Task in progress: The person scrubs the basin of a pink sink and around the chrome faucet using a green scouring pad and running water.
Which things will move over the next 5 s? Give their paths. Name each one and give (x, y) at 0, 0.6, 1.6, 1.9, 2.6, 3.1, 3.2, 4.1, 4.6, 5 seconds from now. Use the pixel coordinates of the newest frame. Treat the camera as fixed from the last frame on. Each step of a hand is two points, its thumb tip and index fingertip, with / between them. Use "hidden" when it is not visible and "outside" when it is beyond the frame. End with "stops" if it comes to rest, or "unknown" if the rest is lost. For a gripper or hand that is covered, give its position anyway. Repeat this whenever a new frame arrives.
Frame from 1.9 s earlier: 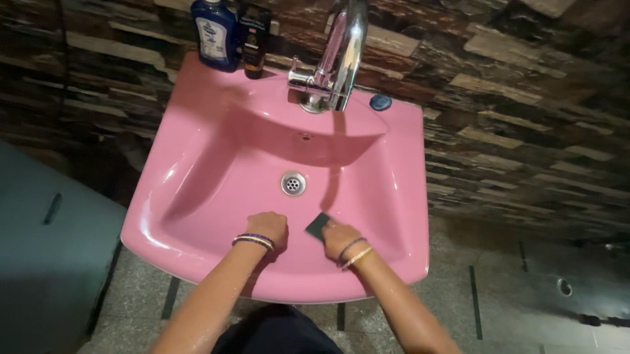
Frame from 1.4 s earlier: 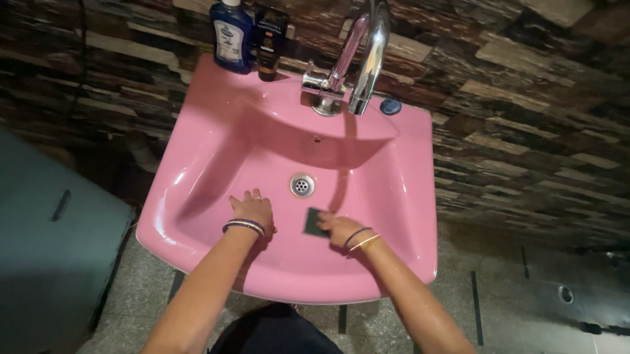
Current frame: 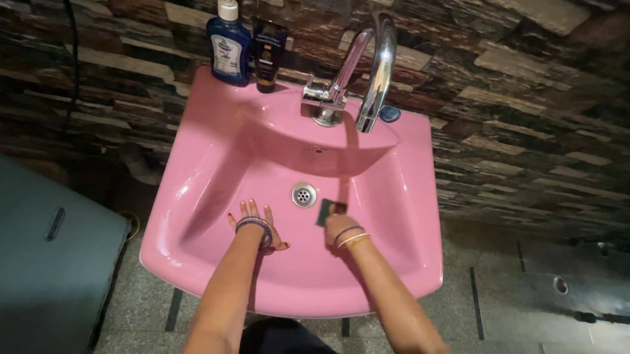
green scouring pad: (332, 213) (317, 217) stops
left hand: (290, 247)/(265, 207) (287, 247)/(265, 205) (300, 221)/(300, 190) (309, 199)/(307, 174) (307, 103)/(297, 91) (309, 97)/(305, 90) (310, 96)/(305, 90) (302, 106)/(306, 90) (303, 110)/(311, 73) (306, 112)/(311, 74)
right hand: (334, 237)/(336, 227) (327, 238)/(312, 225) (325, 239)/(312, 226) (320, 237)/(311, 221) (321, 240)/(310, 228) stops

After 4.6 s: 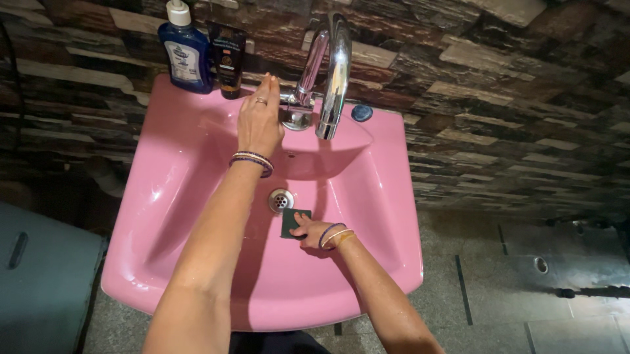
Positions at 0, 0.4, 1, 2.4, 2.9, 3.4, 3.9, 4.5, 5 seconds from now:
chrome faucet lever handle: (283, 95) (283, 95) (283, 95) (283, 95) (283, 95) (272, 86) (277, 80) (276, 91) (276, 91)
left hand: (270, 114)/(273, 77) (273, 117)/(273, 77) (270, 97)/(271, 68) (311, 190)/(313, 186) (294, 186)/(296, 189) (301, 198)/(302, 196) (287, 193)/(296, 195) (296, 203)/(304, 200) (301, 176)/(310, 185)
right hand: (302, 246)/(290, 233) (302, 245)/(290, 233) (302, 245)/(290, 232) (310, 250)/(310, 251) (304, 191)/(307, 192) (253, 111)/(266, 77) (247, 96)/(275, 62) (294, 181)/(284, 191) (316, 105)/(303, 106)

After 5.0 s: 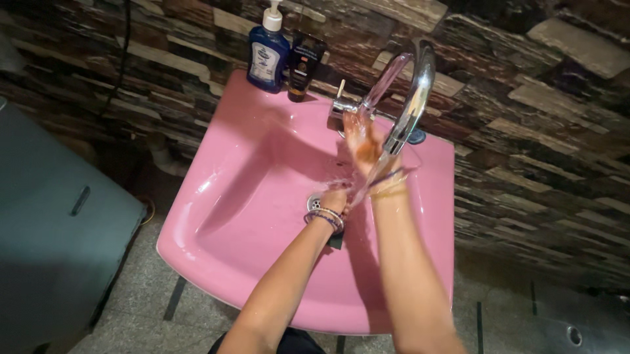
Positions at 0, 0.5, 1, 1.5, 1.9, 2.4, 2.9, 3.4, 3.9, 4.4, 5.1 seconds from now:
green scouring pad: (335, 239) (335, 239) (335, 239) (335, 239) (335, 239) (332, 224) (332, 224) (332, 224) (332, 223) (331, 225) (330, 228)
left hand: (341, 188)/(349, 198) (342, 176)/(356, 185) (330, 174)/(345, 178) (311, 185)/(325, 177) (285, 225)/(285, 199) (341, 109)/(333, 75) (348, 217)/(347, 218) (348, 116)/(339, 93) (351, 117)/(333, 82) (345, 219)/(344, 221) (339, 142)/(334, 134)
right hand: (376, 123)/(364, 122) (342, 171)/(342, 188) (354, 188)/(341, 189) (306, 184)/(318, 186) (304, 175)/(314, 181) (322, 251)/(317, 222) (318, 251)/(314, 223) (318, 254)/(320, 220) (316, 249)/(320, 220) (310, 249)/(311, 223) (304, 229)/(315, 213)

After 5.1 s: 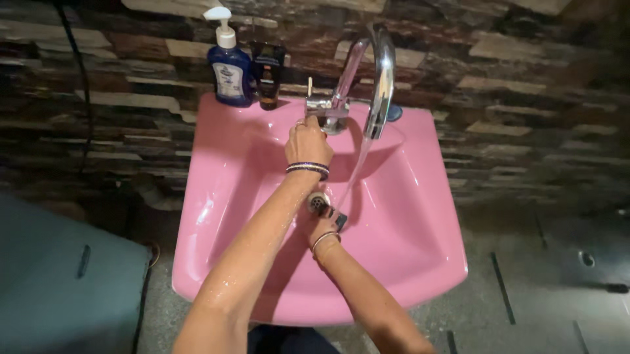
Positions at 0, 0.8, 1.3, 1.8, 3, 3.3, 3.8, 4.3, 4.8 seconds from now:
green scouring pad: (334, 218) (326, 220) (322, 230) hidden (322, 230) (322, 230) (323, 229) (321, 223) (314, 214)
left hand: (323, 135)/(316, 129) (312, 180)/(308, 180) (302, 214)/(302, 215) (329, 200)/(339, 202) (304, 252)/(306, 234) (306, 249)/(308, 235) (318, 240)/(310, 228) (307, 250)/(307, 224) (308, 235)/(306, 216)
right hand: (309, 224)/(316, 206) (331, 214)/(328, 218) (328, 217)/(325, 215) (327, 182)/(328, 193) (308, 201)/(310, 200) (299, 187)/(306, 189) (317, 209)/(315, 207) (325, 241)/(315, 232) (336, 245)/(314, 219)

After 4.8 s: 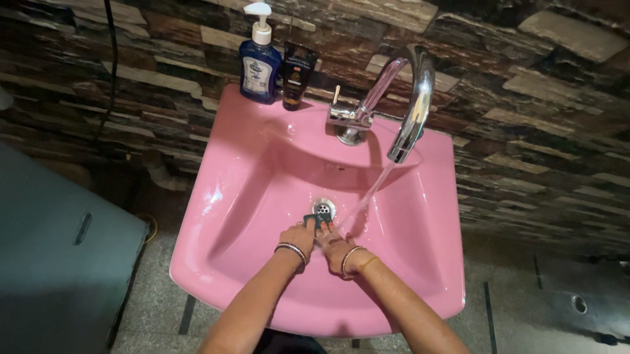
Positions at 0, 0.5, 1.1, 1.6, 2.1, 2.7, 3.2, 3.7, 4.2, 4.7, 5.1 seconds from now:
green scouring pad: (317, 225) (318, 223) (316, 230) (313, 232) (318, 232) (314, 238) (316, 226) (318, 216) (324, 223) stops
left hand: (307, 244)/(308, 224) (312, 243)/(311, 229) (309, 243)/(301, 234) (305, 244)/(300, 235) (310, 239)/(301, 233) (309, 246)/(303, 227) (332, 218)/(329, 209) (326, 242)/(328, 229) (293, 261)/(295, 236) (294, 256)/(290, 243) (285, 254)/(277, 234)
right hand: (334, 259)/(316, 229) (318, 259)/(313, 224) (326, 241)/(326, 235) (310, 251)/(318, 237) (321, 234)/(325, 237) (312, 237)/(312, 236) (322, 226)/(311, 238) (327, 211)/(333, 215) (334, 118)/(343, 96) (337, 125)/(349, 109) (323, 237)/(318, 230)

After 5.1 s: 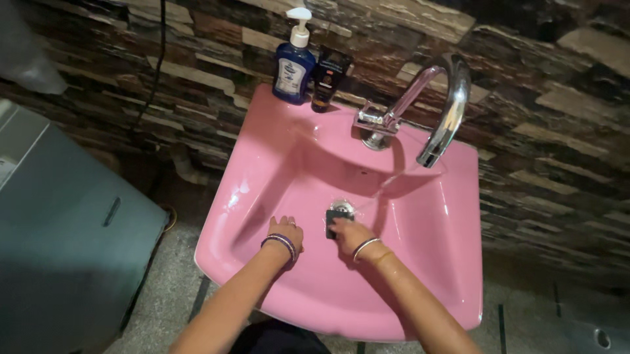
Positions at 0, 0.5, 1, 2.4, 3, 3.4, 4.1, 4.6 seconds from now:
green scouring pad: (340, 223) (341, 227) (342, 215) (354, 221) (334, 222) (352, 221) (342, 228) (361, 232)
left hand: (300, 252)/(294, 232) (309, 260)/(301, 221) (323, 265)/(311, 211) (326, 264)/(309, 212) (324, 265)/(308, 211) stops
right hand: (338, 239)/(333, 232) (343, 258)/(331, 233) (343, 245)/(333, 219) (345, 239)/(342, 227) (333, 248)/(326, 229) (333, 254)/(342, 221) (332, 259)/(334, 225) (343, 259)/(354, 227)

